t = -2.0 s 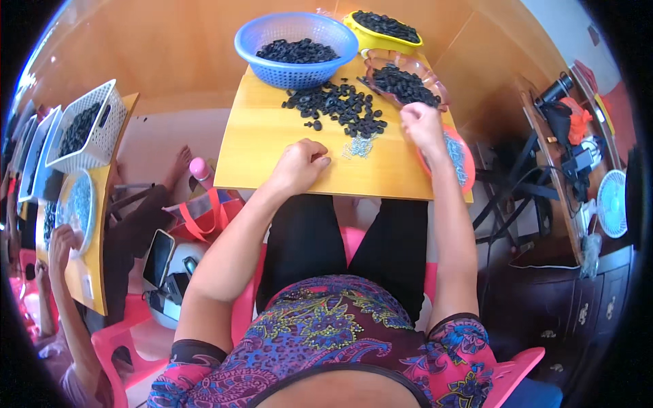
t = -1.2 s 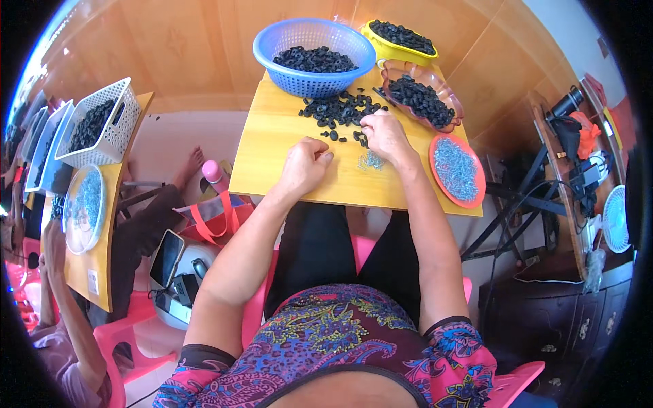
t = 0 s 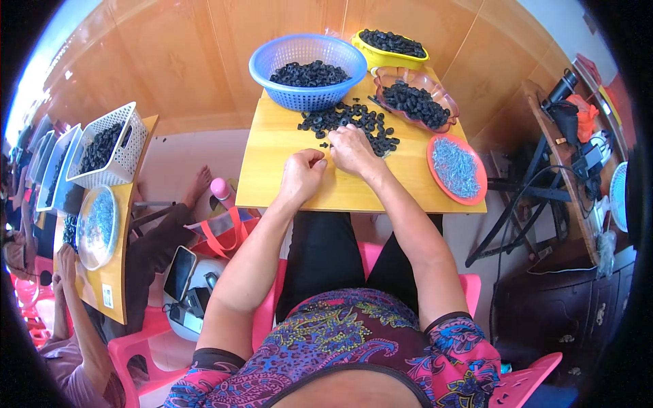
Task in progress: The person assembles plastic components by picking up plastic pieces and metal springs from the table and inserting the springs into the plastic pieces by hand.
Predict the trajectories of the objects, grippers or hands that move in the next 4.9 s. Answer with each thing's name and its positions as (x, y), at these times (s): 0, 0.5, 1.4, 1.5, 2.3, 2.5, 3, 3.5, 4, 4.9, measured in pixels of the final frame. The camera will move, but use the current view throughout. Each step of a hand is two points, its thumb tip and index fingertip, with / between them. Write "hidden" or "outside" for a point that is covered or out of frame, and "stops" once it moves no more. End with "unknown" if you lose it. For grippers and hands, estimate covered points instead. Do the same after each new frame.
black oval plastic housing: hidden (325, 159) (344, 173) (345, 175) (331, 155) (335, 159) (345, 174) (345, 176) (353, 182) hidden
small black plastic plunger: hidden (345, 150) (345, 150) (345, 150) (351, 159) (352, 161) (351, 174) hidden hidden hidden
left hand: (322, 161)/(319, 156) (321, 154)/(325, 151) (344, 179)/(346, 169) (345, 182)/(348, 172) (324, 157)/(329, 150) (328, 159)/(334, 153) (340, 172)/(343, 167) (344, 174)/(347, 170) (350, 179)/(352, 177) (342, 179)/(336, 171)
right hand: (337, 148)/(336, 143) (371, 177)/(371, 168) (357, 179)/(356, 182) (356, 179)/(356, 182) (347, 150)/(347, 148) (353, 163)/(353, 162) (354, 174)/(355, 172) (350, 181)/(353, 181) (356, 184)/(357, 177) (382, 138)/(377, 127)

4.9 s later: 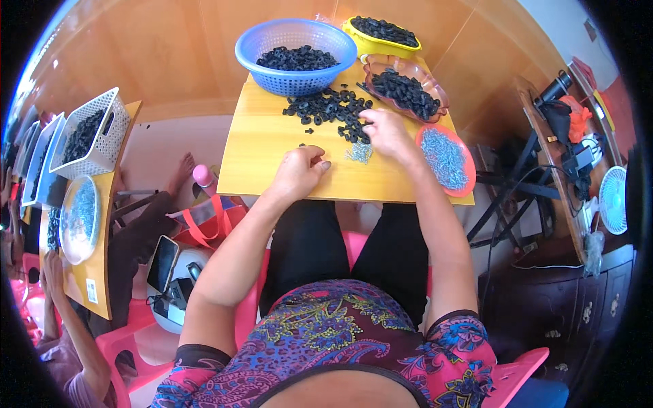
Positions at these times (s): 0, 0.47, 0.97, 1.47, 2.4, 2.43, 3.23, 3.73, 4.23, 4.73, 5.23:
black oval plastic housing: hidden hidden hidden hidden (332, 153) (332, 154) (337, 162) (308, 132) (312, 137) (333, 156) (335, 164)
small black plastic plunger: hidden hidden hidden hidden hidden hidden hidden (316, 157) (325, 161) (348, 160) (340, 164)
left hand: (328, 166)/(321, 158) (311, 155)/(308, 146) (313, 157)/(316, 143) (327, 157)/(325, 149) (332, 159)/(332, 143) (333, 161)/(333, 144) (335, 165)/(337, 147) (302, 138)/(302, 124) (305, 142)/(307, 130) (326, 157)/(331, 148) (334, 163)/(338, 156)
right hand: (370, 125)/(365, 115) (341, 131)/(324, 124) (376, 147)/(371, 140) (361, 166)/(360, 155) (352, 161)/(349, 156) (352, 162)/(349, 158) (345, 165)/(346, 161) (325, 161)/(327, 156) (326, 162)/(328, 159) (354, 160)/(350, 154) (343, 167)/(342, 165)

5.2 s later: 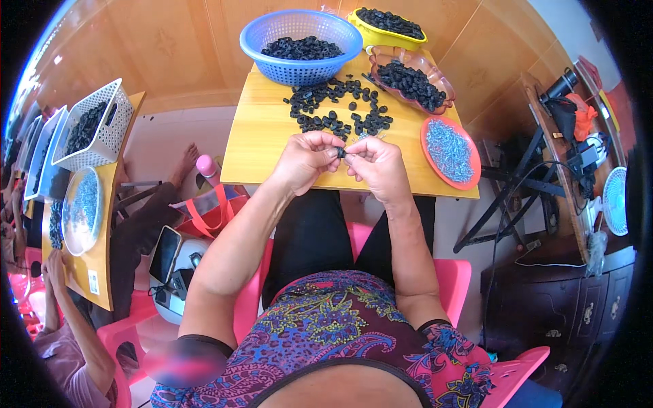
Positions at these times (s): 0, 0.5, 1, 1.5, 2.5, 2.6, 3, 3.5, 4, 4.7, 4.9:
black oval plastic housing: (340, 153) (348, 156) (362, 145) hidden hidden hidden hidden hidden hidden hidden hidden
black oval plastic housing: hidden hidden hidden hidden hidden hidden hidden (335, 146) (345, 160) stops
small metal spring: hidden hidden hidden hidden hidden hidden hidden (379, 139) (387, 146) (389, 145) (363, 166)
left hand: (339, 152)/(343, 145) (342, 151)/(346, 148) (345, 153)/(348, 147) (304, 134)/(309, 123) (336, 136)/(338, 129) (339, 135)/(338, 132) (334, 125)/(344, 115) (331, 146)/(332, 139) (342, 157)/(342, 153) (337, 157)/(339, 152) (341, 159)/(346, 154)
right hand: (348, 157)/(347, 154) (353, 160)/(352, 152) (372, 151)/(369, 145) (407, 114)/(405, 113) (374, 151)/(372, 142) (374, 150)/(373, 142) (381, 141)/(382, 139) (384, 141)/(385, 140) (391, 149)/(390, 148) (395, 150)/(395, 145) (373, 171)/(374, 165)

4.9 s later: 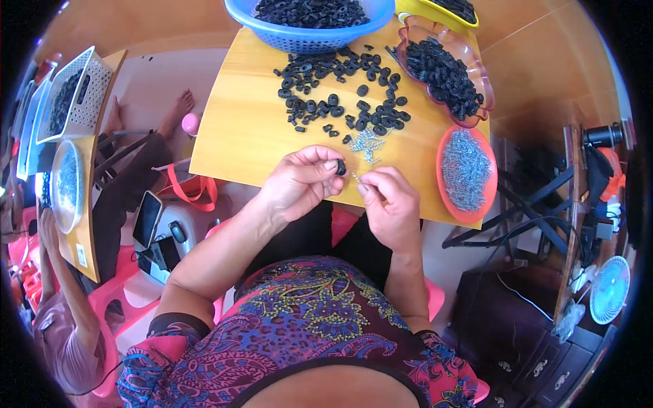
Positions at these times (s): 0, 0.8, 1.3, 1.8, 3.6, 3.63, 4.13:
black oval plastic housing: (340, 167) (334, 161) (325, 151) (318, 143) (324, 154) (324, 154) (334, 168)
small metal spring: (356, 177) (368, 183) hidden hidden hidden hidden hidden
left hand: (331, 164)/(338, 159) (328, 158)/(332, 154) (315, 147)/(319, 145) (306, 138)/(311, 135) (323, 155)/(323, 146) (324, 155)/(324, 146) (330, 168)/(330, 160)
right hand: (366, 186)/(369, 181) (370, 179)/(382, 169) (383, 168)/(384, 160) (333, 132)/(326, 125) (338, 160)/(338, 157) (339, 161)/(339, 156) (339, 174)/(342, 170)

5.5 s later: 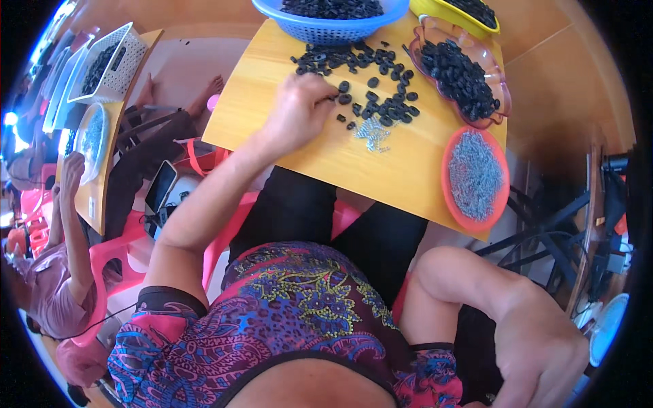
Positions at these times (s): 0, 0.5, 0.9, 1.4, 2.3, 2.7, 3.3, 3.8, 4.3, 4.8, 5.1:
black oval plastic housing: hidden hidden (336, 114) (347, 137) (347, 150) (357, 171) (341, 138) (342, 140) (340, 142) (344, 151) (350, 142)
small black plastic plunger: (341, 118) (341, 118) (341, 118) (341, 118) (341, 118) (341, 118) (360, 112) (348, 139) hidden hidden hidden
left hand: (332, 106)/(336, 94) (348, 82)/(345, 76) (337, 117)/(341, 108) (346, 146)/(352, 134) (346, 158)/(356, 150) (353, 175)/(357, 170) (343, 144)/(347, 138) (341, 144)/(349, 136) (338, 143)/(345, 137) (341, 151)/(350, 143) (345, 149)/(355, 136)
right hand: outside (523, 335)/(498, 346) (394, 156)/(394, 149) (370, 146)/(372, 143) (358, 149)/(361, 158) (365, 124)/(363, 117) (368, 119)/(364, 113) (355, 146)/(355, 140) (353, 147)/(351, 145) (350, 151)/(351, 151) (360, 148)/(358, 146)

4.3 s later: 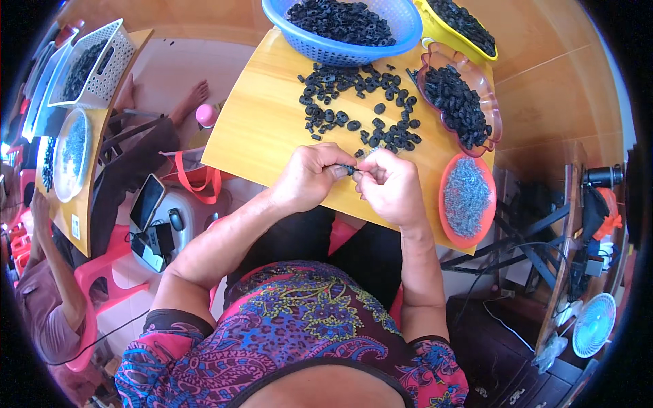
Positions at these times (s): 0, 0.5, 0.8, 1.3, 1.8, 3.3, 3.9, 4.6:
left hand: (347, 171)/(354, 165) (352, 180)/(361, 173) (354, 177)/(364, 165) (402, 308)/(452, 320) (428, 340)/(477, 360) (316, 106)/(338, 97) (344, 130)/(350, 128) (345, 138)/(346, 130)
right hand: (362, 175)/(361, 173) (361, 182)/(361, 180) (369, 177)/(367, 175) (466, 146)/(474, 129) (434, 300)/(443, 299) (474, 125)/(459, 109) (423, 154)/(420, 145) (394, 168)/(394, 161)

